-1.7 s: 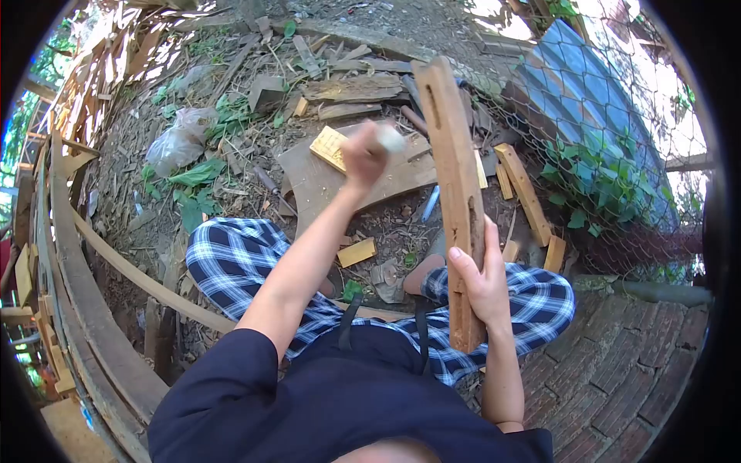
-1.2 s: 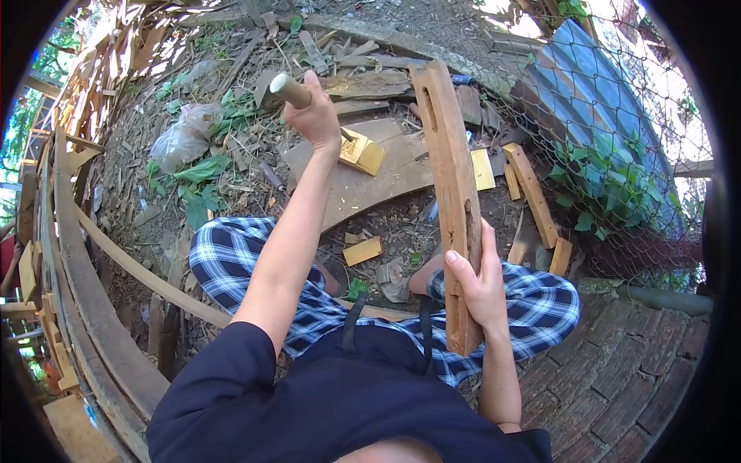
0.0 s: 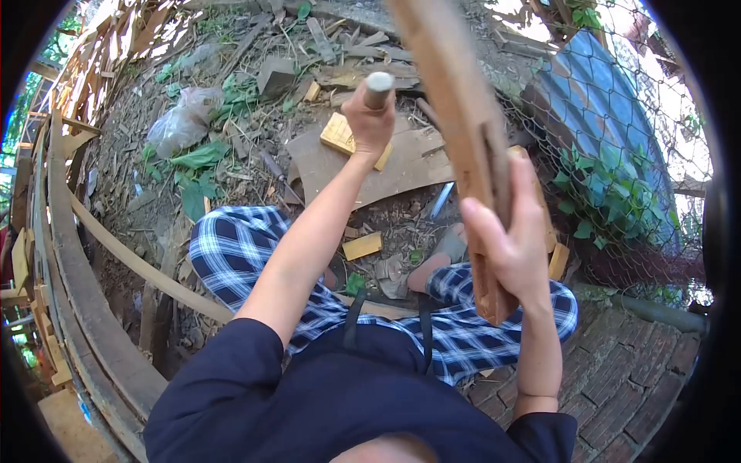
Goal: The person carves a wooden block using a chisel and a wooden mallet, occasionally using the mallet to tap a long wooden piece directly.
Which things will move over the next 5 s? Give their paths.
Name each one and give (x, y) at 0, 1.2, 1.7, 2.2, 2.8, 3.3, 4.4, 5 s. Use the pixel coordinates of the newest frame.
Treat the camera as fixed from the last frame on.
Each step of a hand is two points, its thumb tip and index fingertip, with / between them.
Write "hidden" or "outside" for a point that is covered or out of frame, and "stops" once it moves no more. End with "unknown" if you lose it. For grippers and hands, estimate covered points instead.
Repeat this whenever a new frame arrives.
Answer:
wooden-handled chisel: (374, 102) (378, 121) (311, 103) (320, 92) (325, 96) (395, 119) (397, 121) (329, 87)
long slotted wooden beam (mallet): (478, 150) (482, 202) (473, 202) (471, 196) (470, 166) (592, 209) (493, 191) (490, 195)
left hand: (392, 88)/(386, 84) (397, 105)/(393, 115) (322, 75)/(321, 95) (337, 68)/(334, 85) (339, 74)/(344, 95) (411, 112)/(402, 112) (417, 114)/(407, 120) (344, 67)/(344, 84)
right hand: (469, 202)/(500, 148) (473, 247)/(485, 222) (466, 245)/(477, 221) (464, 239)/(476, 214) (462, 217)/(474, 192) (530, 239)/(542, 188) (472, 256)/(487, 231) (469, 258)/(484, 235)

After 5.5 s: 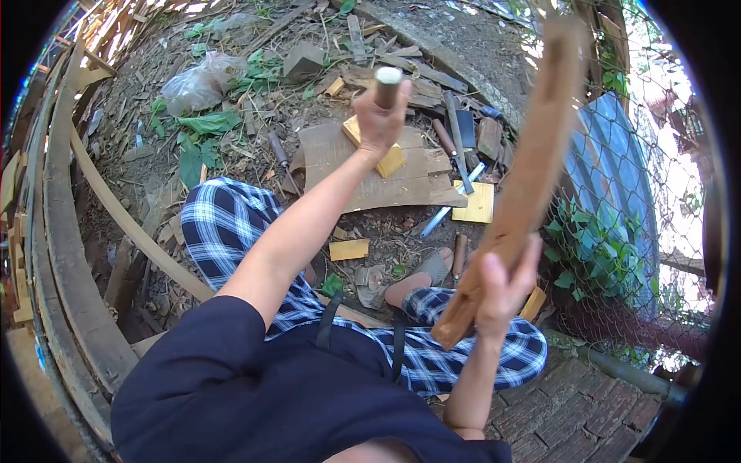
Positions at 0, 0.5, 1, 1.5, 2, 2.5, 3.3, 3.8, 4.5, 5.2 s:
wooden-handled chisel: (383, 98) (401, 115) (428, 155) (361, 98) (347, 70) (350, 80) (383, 111) (403, 154) (312, 76) (337, 79)
long slotted wooden beam (mallet): (523, 194) (483, 179) (505, 206) (495, 237) (490, 243) (482, 235) (443, 161) (469, 181) (462, 203) (455, 222)
yellow carved wooden block: (375, 147) (375, 147) (375, 147) (381, 151) (357, 142) (357, 136) stops
left hand: (408, 87)/(398, 99) (426, 107)/(420, 104) (446, 145)/(437, 145) (380, 75)/(379, 93) (371, 51)/(363, 69) (371, 63)/(366, 82) (407, 104)/(400, 99) (423, 145)/(406, 146) (322, 42)/(323, 67) (353, 57)/(349, 79)
right hand: (493, 252)/(516, 223) (471, 240)/(497, 207) (480, 260)/(497, 235) (473, 287)/(489, 263) (464, 288)/(480, 268) (462, 279)/(473, 261) (431, 223)/(464, 192) (446, 242)/(465, 220) unknown

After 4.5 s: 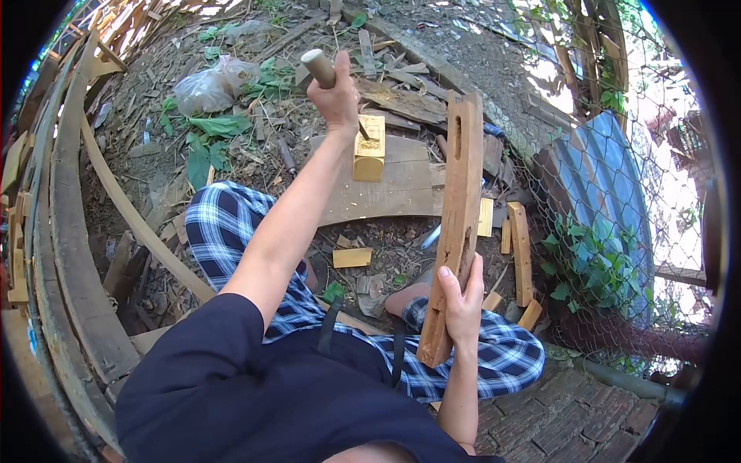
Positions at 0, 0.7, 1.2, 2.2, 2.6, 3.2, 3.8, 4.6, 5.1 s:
wooden-handled chisel: (332, 84) (354, 90) (364, 89) (395, 104) (397, 124) (348, 109) (359, 85) (369, 78) (399, 73)
long slotted wooden beam (mallet): (468, 210) (461, 229) (464, 212) (452, 141) (445, 155) (455, 216) (448, 213) (441, 209) (508, 46)
left hand: (344, 54)/(343, 78) (370, 71)/(365, 90) (384, 70)/(379, 90) (421, 99)/(410, 101) (418, 117)/(407, 120) (367, 91)/(363, 105) (375, 62)/(370, 81) (387, 58)/(377, 63) (414, 70)/(406, 69)

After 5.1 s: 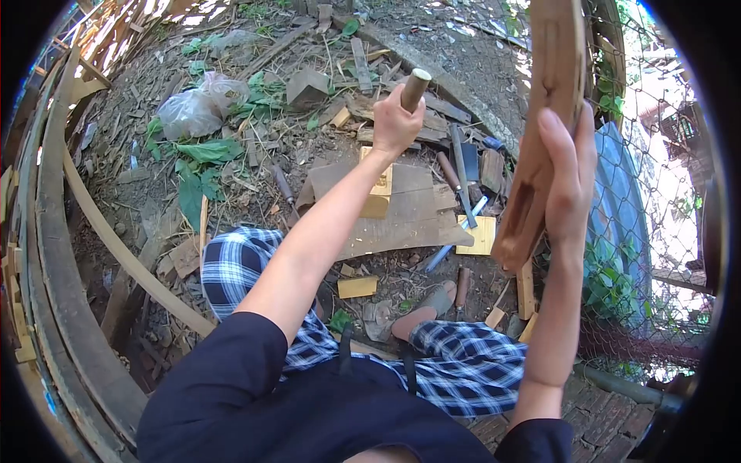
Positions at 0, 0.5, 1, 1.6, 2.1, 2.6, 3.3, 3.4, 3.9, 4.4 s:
wooden-handled chisel: (406, 102) (397, 106) (400, 109) (390, 108) (366, 110) (330, 136) (367, 117) (367, 117) (393, 115) (399, 120)
long slotted wooden beam (mallet): (549, 104) (508, 121) (465, 127) (529, 123) (473, 158) (462, 246) (461, 236) (467, 218) (464, 141) (485, 148)
left hand: (423, 99)/(414, 97) (413, 101)/(404, 102) (413, 104)/(405, 104) (406, 101)/(398, 102) (374, 96)/(368, 94) (323, 103)/(321, 115) (381, 90)/(371, 99) (386, 91)/(376, 98) (414, 103)/(400, 102) (418, 109)/(406, 105)
right hand: (533, 124)/(533, 108) (488, 106)/(504, 82) (469, 115)/(486, 103) (484, 82)/(488, 96) (463, 159)/(465, 162) (462, 257)/(457, 252) (461, 251)/(460, 243) (468, 233)/(466, 223) (457, 148)/(473, 141) (471, 147)/(481, 142)

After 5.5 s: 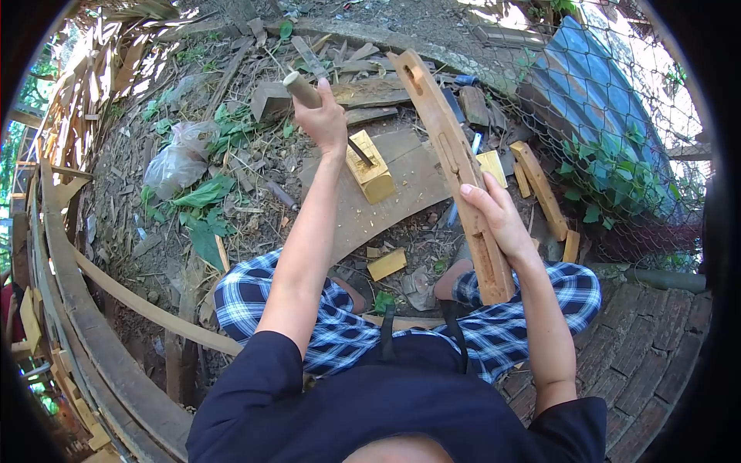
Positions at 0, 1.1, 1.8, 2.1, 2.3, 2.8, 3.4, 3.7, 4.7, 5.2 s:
wooden-handled chisel: (322, 111) (330, 101) (347, 88) (349, 88) (348, 90) (309, 130) (295, 139) (322, 120) (364, 113) (365, 115)
long slotted wooden beam (mallet): (463, 174) (455, 117) (475, 33) (479, 55) (425, 85) (439, 207) (452, 231) (457, 233) (455, 230) (564, 160)
left hand: (321, 78)/(317, 92) (336, 72)/(321, 77) (361, 71)/(347, 77) (363, 75)/(348, 79) (362, 73)/(346, 79) (289, 103)/(282, 110) (265, 114)/(269, 121) (316, 84)/(310, 93) (379, 95)/(376, 106) (378, 105)/(372, 107)
right hand: (467, 185)/(465, 175) (460, 127)/(457, 118) (396, 47)/(421, 30) (397, 41)/(417, 31) (414, 75)/(428, 67) (444, 216)/(435, 211) (457, 244)/(448, 238) (463, 248)/(454, 241) (462, 245)/(455, 238) (549, 207)/(540, 158)

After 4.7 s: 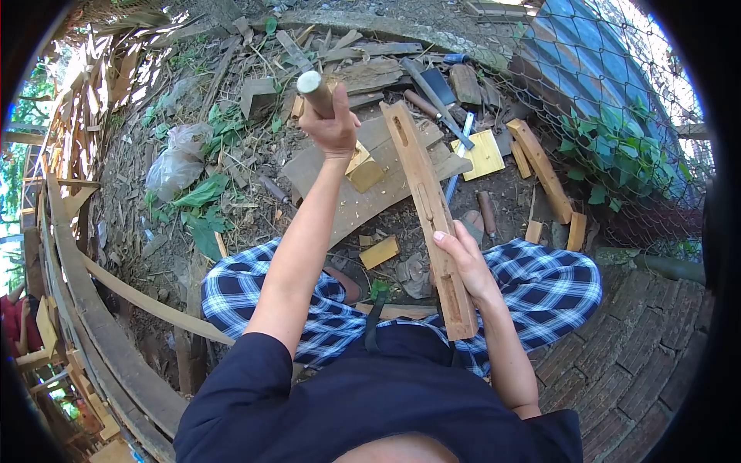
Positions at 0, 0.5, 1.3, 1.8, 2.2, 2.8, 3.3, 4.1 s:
wooden-handled chisel: (324, 105) (330, 106) (379, 93) (391, 90) (286, 114) (333, 91) (380, 105) (395, 130)
long slotted wooden beam (mallet): (432, 218) (524, 133) (457, 135) (535, 184) (517, 189) (516, 192) (616, 174) (533, 126)
left hand: (335, 85)/(337, 96) (342, 94)/(337, 97) (402, 86)/(394, 83) (408, 83)/(400, 84) (276, 83)/(282, 98) (353, 73)/(348, 92) (398, 100)/(390, 99) (421, 126)/(408, 121)
right hand: (438, 233)/(435, 225) (498, 193)/(499, 133) (453, 192)/(463, 155) (528, 235)/(526, 210) (511, 247)/(511, 220) (511, 242)/(510, 219) (574, 209)/(572, 156) (514, 206)/(518, 166)

